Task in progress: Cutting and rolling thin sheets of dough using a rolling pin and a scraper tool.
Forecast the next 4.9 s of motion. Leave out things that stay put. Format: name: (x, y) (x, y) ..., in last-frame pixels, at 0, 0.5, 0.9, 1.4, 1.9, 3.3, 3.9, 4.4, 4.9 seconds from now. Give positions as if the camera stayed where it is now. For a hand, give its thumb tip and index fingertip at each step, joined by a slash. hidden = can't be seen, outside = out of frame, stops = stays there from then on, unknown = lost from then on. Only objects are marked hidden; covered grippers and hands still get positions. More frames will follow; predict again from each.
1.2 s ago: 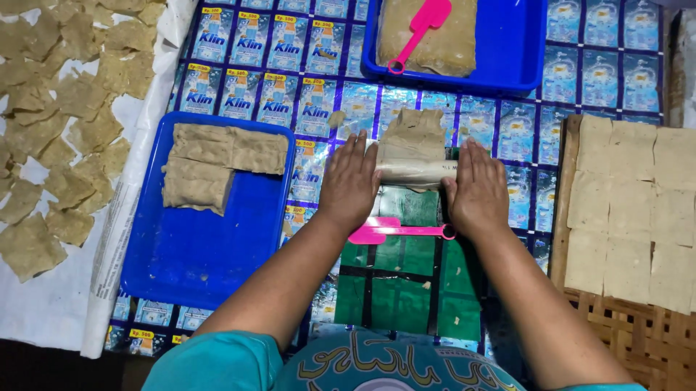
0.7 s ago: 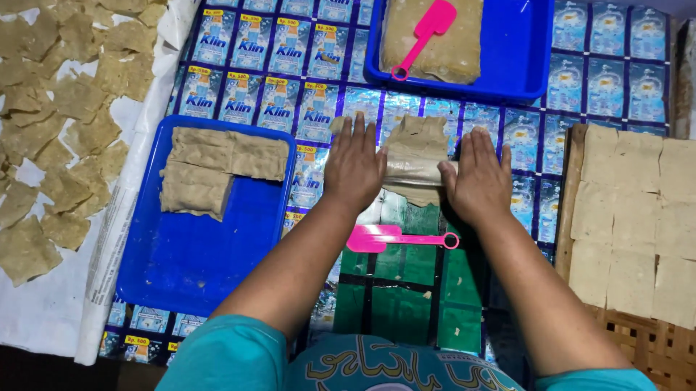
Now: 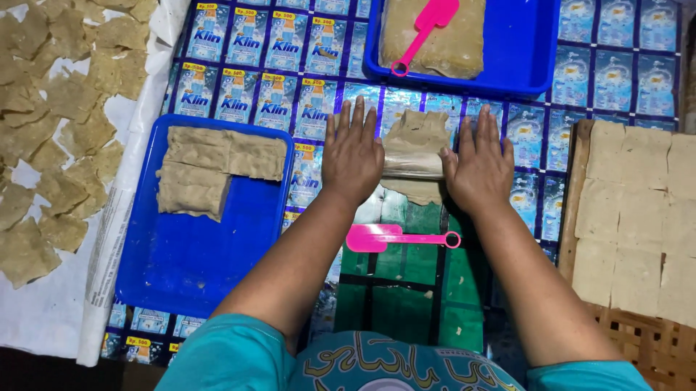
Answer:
cream pipe rolling pin: (413, 165) (413, 183) (411, 196) (412, 151) (409, 179) (336, 160) stops
pink plastic spatula: (402, 238) (402, 238) (402, 238) (402, 238) (402, 238) (413, 244) (525, 189) (495, 188) (442, 183)
left hand: (378, 139)/(372, 110) (375, 185)/(372, 157) (376, 200)/(369, 170) (374, 110)/(364, 78) (372, 178)/(369, 146) (347, 222)/(326, 195) stops
right hand: (444, 150)/(467, 119) (440, 194)/(465, 162) (434, 214)/(462, 178) (445, 115)/(467, 82) (436, 186)/(457, 149) (395, 250)/(393, 243) (508, 193)/(506, 190) (480, 190)/(481, 191) (428, 184)/(426, 185)

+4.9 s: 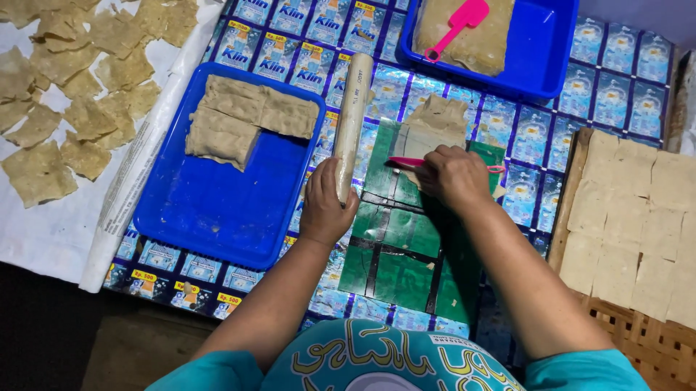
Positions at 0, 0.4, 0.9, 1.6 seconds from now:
pink plastic spatula: (444, 165) (491, 207) (461, 225) (443, 225)
right hand: (431, 164)/(428, 166) (484, 202)/(490, 210) (454, 215)/(457, 224) (438, 233)/(446, 229)

